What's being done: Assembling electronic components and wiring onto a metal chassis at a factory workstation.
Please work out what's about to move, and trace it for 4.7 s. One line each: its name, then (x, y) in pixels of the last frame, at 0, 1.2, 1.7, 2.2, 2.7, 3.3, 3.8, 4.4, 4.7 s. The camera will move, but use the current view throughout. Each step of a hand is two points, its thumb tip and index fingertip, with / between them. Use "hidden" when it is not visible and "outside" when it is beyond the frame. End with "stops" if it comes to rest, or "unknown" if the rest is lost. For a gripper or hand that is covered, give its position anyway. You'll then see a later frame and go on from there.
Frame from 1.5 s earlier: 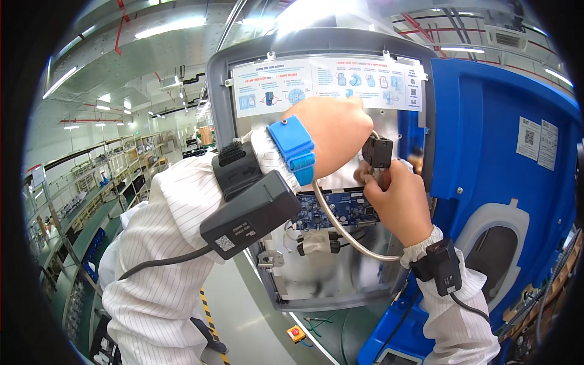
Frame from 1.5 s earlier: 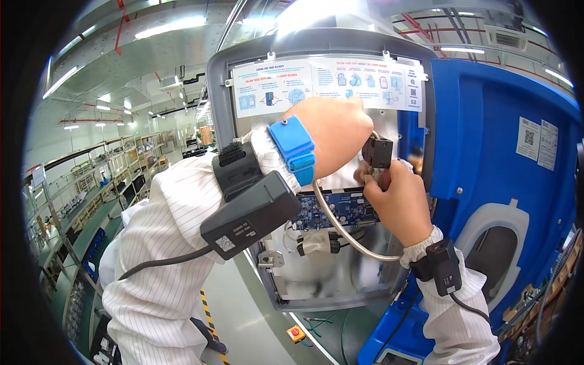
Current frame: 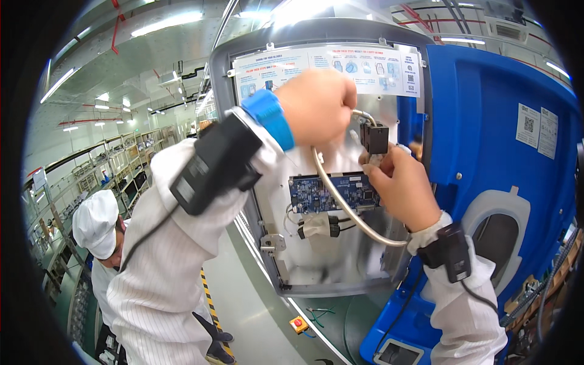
gray cable with black ferrite block: (339, 201) (407, 63) (431, 71) (447, 76) (441, 86) (413, 85) (417, 95) (420, 102) (426, 97)
left hand: (345, 112)/(343, 103) (364, 89)/(353, 99) (358, 114)/(363, 100) (362, 110)/(363, 107) (362, 84)/(359, 80) (349, 95)/(341, 96) (337, 102)/(341, 100) stops
right hand: (370, 168)/(378, 159) (449, 122)/(426, 140) (457, 119)/(437, 135) (461, 117)/(442, 133) (385, 197)/(392, 177) (364, 159)/(374, 153) (366, 161)/(379, 163) (365, 162)/(376, 157) (369, 160)/(381, 158)

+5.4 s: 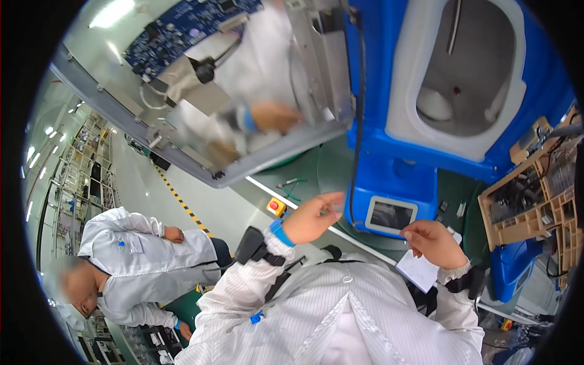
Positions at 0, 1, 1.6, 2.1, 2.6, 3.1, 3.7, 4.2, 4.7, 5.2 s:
black cable: (356, 155) (307, 230) (302, 245) (295, 236) (227, 199) (223, 208) (307, 248) (295, 237) (251, 260) (234, 272)
black clip-on ferrite core: hidden (437, 256) (437, 256) (437, 256) (437, 256) (443, 253) (358, 332) (251, 325) (219, 330) (208, 347)
left hand: (340, 219)/(345, 200) (321, 280)/(323, 284) (270, 255)/(298, 273) (298, 287)/(308, 287) (287, 288)/(296, 289) (296, 300)/(305, 300) (307, 287)/(309, 275) (291, 294)/(272, 277) (264, 297)/(245, 291) (259, 301)/(243, 304)
right hand: (406, 234)/(404, 239) (357, 267)/(353, 273) (338, 291)/(320, 282) (322, 291)/(326, 287) (426, 261)/(434, 260) (429, 257)/(440, 256) (379, 299)/(365, 279) (294, 291)/(288, 281) (264, 298)/(253, 274) (264, 329)/(249, 276)

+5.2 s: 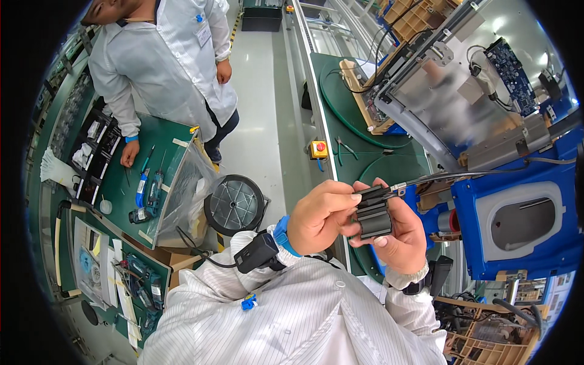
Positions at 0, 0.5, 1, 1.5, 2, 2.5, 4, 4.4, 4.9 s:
black cable: (438, 177) (441, 184) (443, 194) (444, 182) (460, 166) (569, 142) (552, 92) (542, 91) (538, 94)
black clip-on ferrite core: (373, 213) (375, 212) (370, 216) (370, 210) (408, 211) (520, 172) (545, 58) (531, 50) (528, 50)
left hand: (348, 207)/(359, 197) (353, 222)/(364, 214) (357, 236)/(364, 229) (352, 230)/(357, 223) (362, 208)/(364, 206) (482, 158)/(482, 150) (513, 54)/(514, 47) (520, 54)/(518, 48) (519, 61)/(512, 47)
right hand: (377, 236)/(374, 181) (361, 233)/(376, 186) (371, 227)/(382, 201) (393, 217)/(396, 205) (410, 192)/(410, 182) (547, 169)/(537, 162) unknown

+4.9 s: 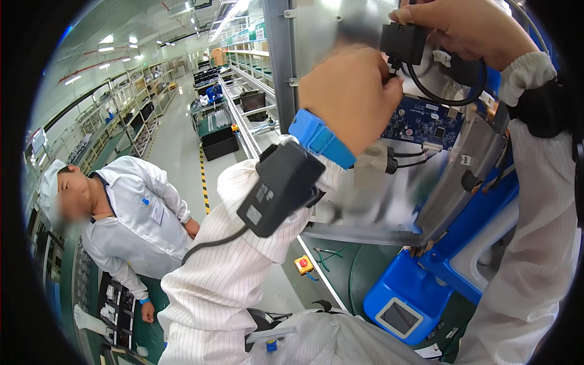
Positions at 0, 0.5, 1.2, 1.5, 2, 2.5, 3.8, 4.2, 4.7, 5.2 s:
black cable: (447, 102) (430, 92) (429, 85) (432, 86) (435, 88) (437, 91) (430, 96) (431, 92) outside outside
black clip-on ferrite core: (403, 43) (393, 44) (392, 54) (394, 55) (397, 56) (397, 55) (395, 55) (395, 52) (398, 58) (393, 67)
left hand: (398, 82)/(379, 71) (390, 83)/(374, 80) (400, 79)/(372, 88) (401, 81)/(372, 85) (404, 85)/(377, 90) (405, 84)/(380, 89) (387, 88)/(366, 89) (397, 83)/(379, 87) (404, 34)/(384, 14) (409, 62)/(396, 41)
right hand: (411, 17)/(433, 39) (402, 21)/(428, 45) (399, 18)/(427, 42) (401, 20)/(429, 45) (404, 20)/(431, 48) (401, 21)/(430, 51) (400, 24)/(425, 51) (404, 23)/(423, 49) (401, 20)/(416, 39) (424, 23)/(421, 31)

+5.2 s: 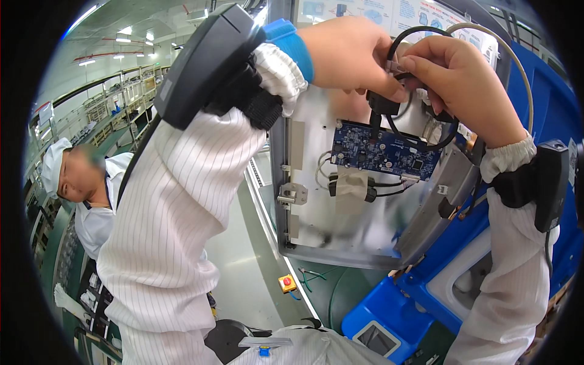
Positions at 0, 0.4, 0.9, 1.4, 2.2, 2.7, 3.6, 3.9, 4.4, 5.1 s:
black cable: (424, 28) (438, 31) (449, 34) (454, 28) (490, 46) (509, 49) (389, 105) (389, 105) (407, 78) (432, 40)
black clip-on ferrite core: (383, 100) (391, 97) (383, 102) (389, 95) (395, 86) stops
black clip-on ferrite core: hidden hidden hidden hidden hidden hidden (395, 361) (392, 361) (414, 333) (471, 77)
gray-framed metal door with circuit board: (379, 137) (379, 137) (379, 137) (379, 137) (382, 138) (382, 147) (307, 140) (302, 120) (307, 113) (369, 132)
left hand: (393, 97)/(386, 77) (406, 65)/(402, 71) (394, 87)/(409, 66) (409, 80)/(400, 64) (297, 243)/(300, 208) (280, 254)/(287, 223) (266, 245)/(267, 243) (261, 239)/(262, 237) (266, 243)/(265, 240) (396, 66)/(402, 50)
right hand: (409, 62)/(408, 68) (416, 71)/(410, 68) (439, 98)/(427, 91) (448, 123)/(454, 101) (405, 141)/(398, 126) (409, 129)/(398, 114) outside (389, 364)/(396, 359) outside (477, 81)/(469, 65)

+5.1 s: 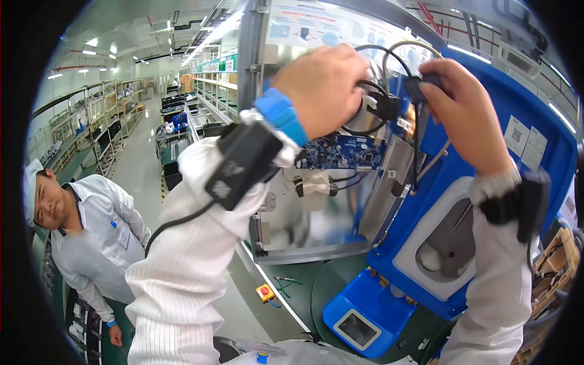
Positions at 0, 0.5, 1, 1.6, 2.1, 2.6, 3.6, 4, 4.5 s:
black cable: (388, 51) (385, 54) (390, 54) (382, 51) (354, 32) (309, 67) (394, 63) (395, 60) (392, 57)
black clip-on ferrite core: (422, 89) (371, 89) (376, 80) (376, 89) (343, 77) (269, 58) (352, 74) (364, 83) (367, 89)
black clip-on ferrite core: (423, 344) (423, 344) (423, 344) (423, 344) (423, 344) (423, 344) (375, 315) (382, 135) (364, 139)
left hand: (356, 84)/(361, 69) (346, 84)/(357, 76) (354, 91)/(361, 82) (353, 93)/(364, 77) (329, 77)/(345, 63) (263, 45)/(273, 25) (345, 81)/(354, 64) (352, 87)/(363, 68) (347, 116)/(363, 90)
right hand: (427, 92)/(420, 79) (372, 74)/(359, 78) (367, 95)/(363, 66) (371, 97)/(382, 82) (336, 286)/(339, 270) (392, 351)/(399, 348) (381, 315)/(379, 307) (383, 142)/(384, 130) (366, 141)/(365, 126)

